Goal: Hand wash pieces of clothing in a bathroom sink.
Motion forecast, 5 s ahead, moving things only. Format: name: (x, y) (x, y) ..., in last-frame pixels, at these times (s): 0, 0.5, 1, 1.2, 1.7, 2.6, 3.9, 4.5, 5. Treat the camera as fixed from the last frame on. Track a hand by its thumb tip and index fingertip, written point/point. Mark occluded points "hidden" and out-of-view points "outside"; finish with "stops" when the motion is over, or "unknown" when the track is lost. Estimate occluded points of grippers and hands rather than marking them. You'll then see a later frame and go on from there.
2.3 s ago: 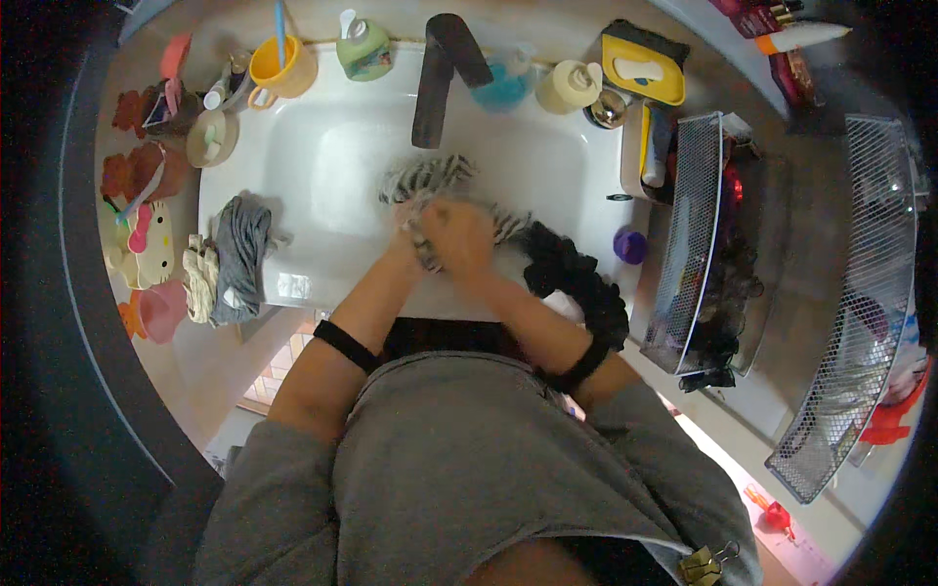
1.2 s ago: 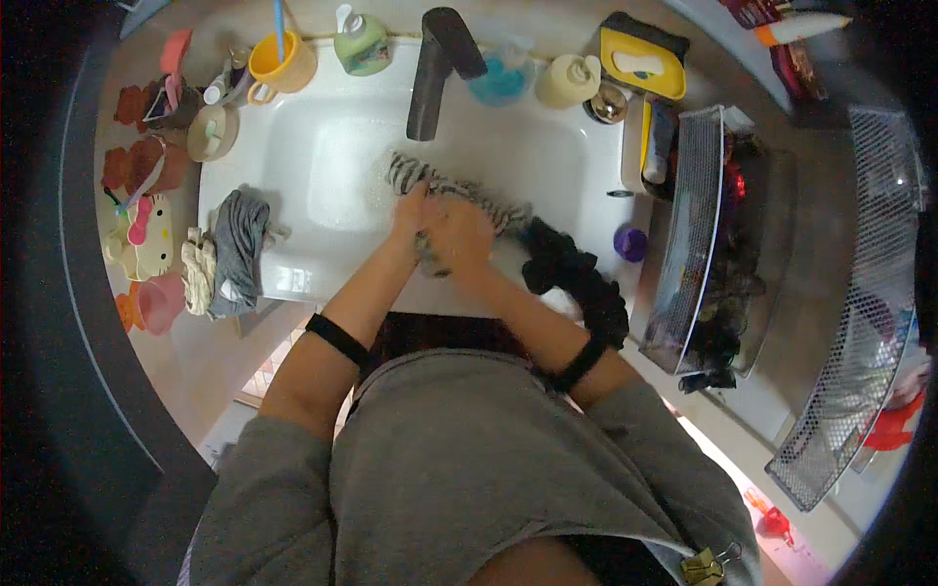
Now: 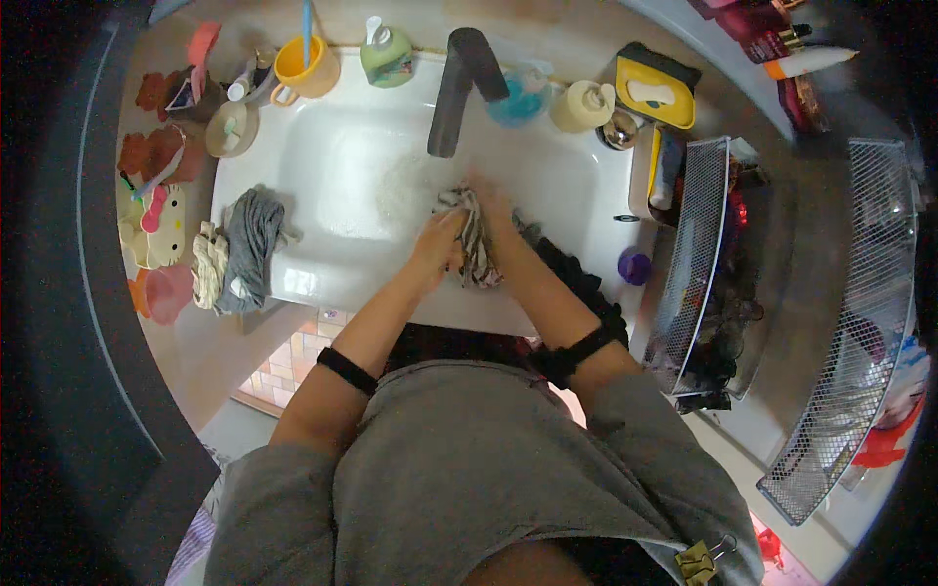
black and white striped garment: (472, 237) (450, 221) (449, 191) (444, 187) (455, 199) (474, 203) (481, 211) (468, 193) (462, 214)
left hand: (464, 214)/(475, 225) (460, 223)/(496, 253) (453, 208)/(475, 208) (453, 202)/(471, 197) (468, 215)/(484, 213) (483, 216)/(499, 221) (471, 227)/(483, 221) (457, 195)/(477, 210) (398, 179)/(430, 194)
right hand: (479, 173)/(471, 182) (459, 204)/(472, 190) (461, 207)/(474, 214) (455, 194)/(480, 180) (464, 220)/(484, 228) (496, 192)/(519, 168) (487, 204)/(488, 192) (477, 198)/(480, 211) (483, 187)/(495, 190)

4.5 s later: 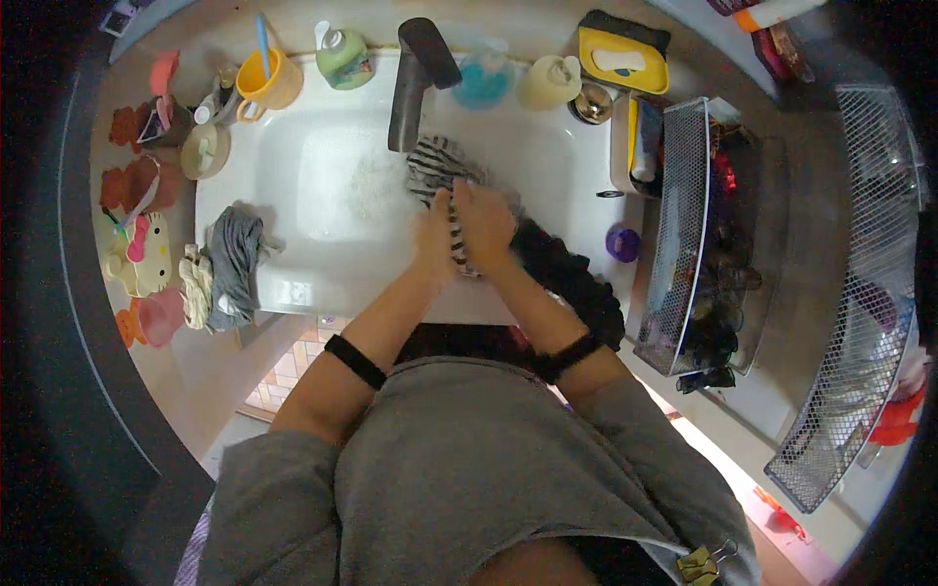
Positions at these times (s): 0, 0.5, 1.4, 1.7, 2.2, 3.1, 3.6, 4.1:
black and white striped garment: (447, 183) (444, 204) (385, 194) (405, 193) (464, 211) (467, 181) (460, 253) (510, 213)
left hand: (436, 186)/(458, 200) (376, 176)/(409, 188) (441, 208)/(427, 190) (407, 221)/(405, 189) (451, 224)/(477, 200) (418, 230)/(388, 187) (434, 157)/(481, 170) (466, 198)/(496, 206)
right hand: (455, 187)/(462, 200) (463, 175)/(476, 177) (444, 196)/(452, 176) (441, 239)/(434, 193) (474, 241)/(490, 180) (522, 163)/(530, 147) (464, 293)/(474, 263) (592, 150)/(571, 137)

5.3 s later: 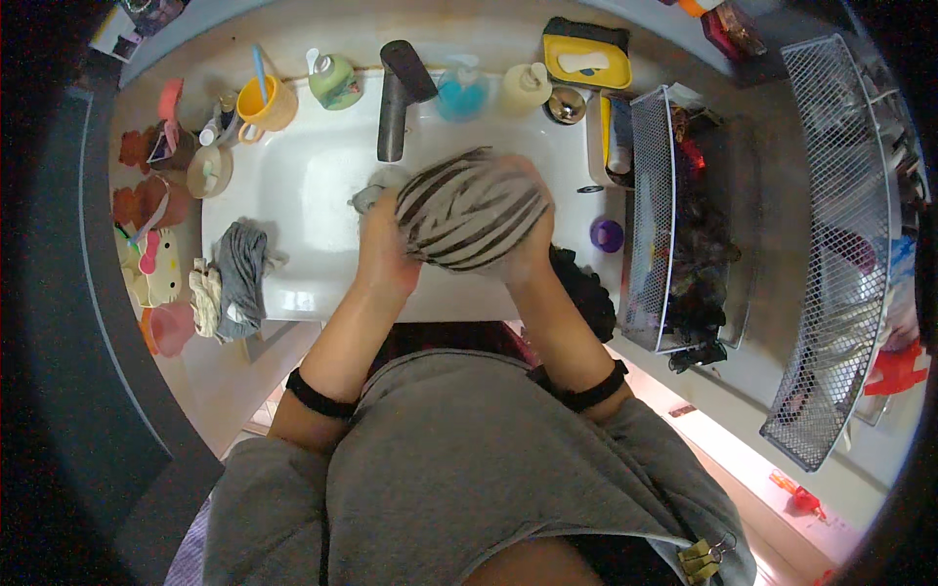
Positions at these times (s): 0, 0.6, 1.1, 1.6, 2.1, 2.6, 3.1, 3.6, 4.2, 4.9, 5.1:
black and white striped garment: (463, 211) (426, 211) (411, 217) (426, 223) (477, 253) (435, 249) (329, 245) (339, 242) (344, 237) stops
left hand: (400, 180)/(416, 172) (421, 209)/(411, 181) (361, 186)/(372, 188) (450, 220)/(430, 180) (477, 248)/(500, 230) (448, 244)/(444, 217) (323, 254)/(303, 251) (336, 256)/(316, 249) (337, 250)/(317, 245) stops
right hand: (521, 173)/(502, 164) (453, 171)/(433, 173) (469, 241)/(448, 170) (432, 185)/(417, 195) (409, 192)/(399, 206) (425, 203)/(411, 215) (422, 217)/(421, 195) (413, 193)/(412, 189) (412, 188)/(410, 186) (419, 197)/(415, 195) (427, 202)/(426, 198)

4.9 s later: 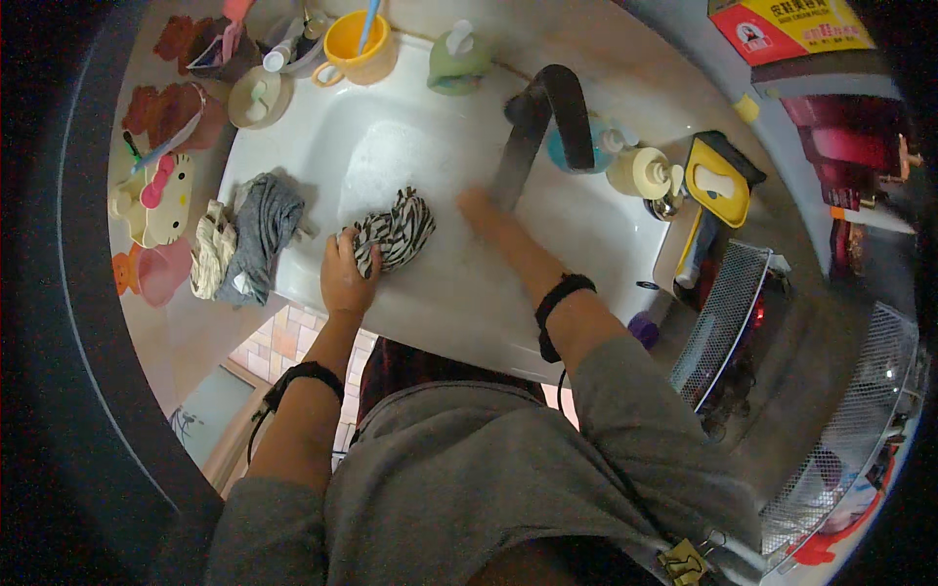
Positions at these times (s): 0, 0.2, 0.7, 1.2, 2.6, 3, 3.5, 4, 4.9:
left hand: (379, 244)/(359, 230) (379, 246)/(358, 232) (375, 251)/(353, 230) (378, 253)/(356, 224) (372, 256)/(356, 225) (373, 260)/(358, 228) stops
right hand: (469, 206)/(466, 202) (478, 217)/(478, 213) (495, 317)/(501, 297) (491, 321)/(508, 288) stops

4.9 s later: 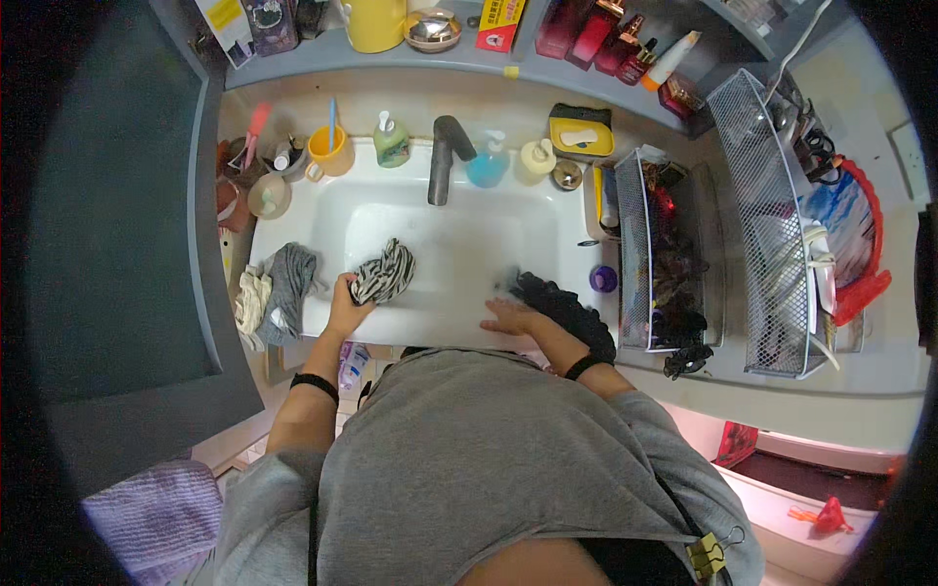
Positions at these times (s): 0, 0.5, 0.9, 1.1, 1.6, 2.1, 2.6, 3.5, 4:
right hand: (483, 327)/(490, 301) (487, 324)/(493, 300) (481, 280)/(477, 265) (445, 255)/(442, 242) (448, 256)/(442, 247) (446, 246)/(444, 246) (450, 248)/(451, 245) (451, 218)/(445, 219) (422, 208)/(418, 211)

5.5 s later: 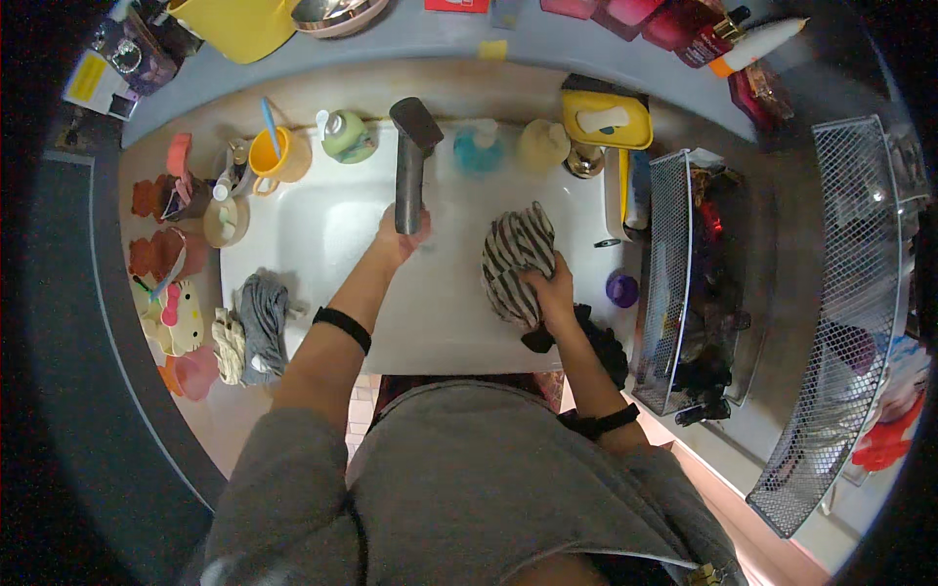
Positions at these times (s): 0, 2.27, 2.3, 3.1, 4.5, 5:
black and white striped garment: (519, 264) (346, 303) stops
left hand: (421, 206)/(427, 208) (338, 313)/(321, 318) stops
right hand: (529, 272)/(538, 248) (398, 237)/(396, 241) (393, 251)/(391, 252) (479, 230)/(470, 233) (505, 280)/(517, 281) (422, 235)/(421, 233)

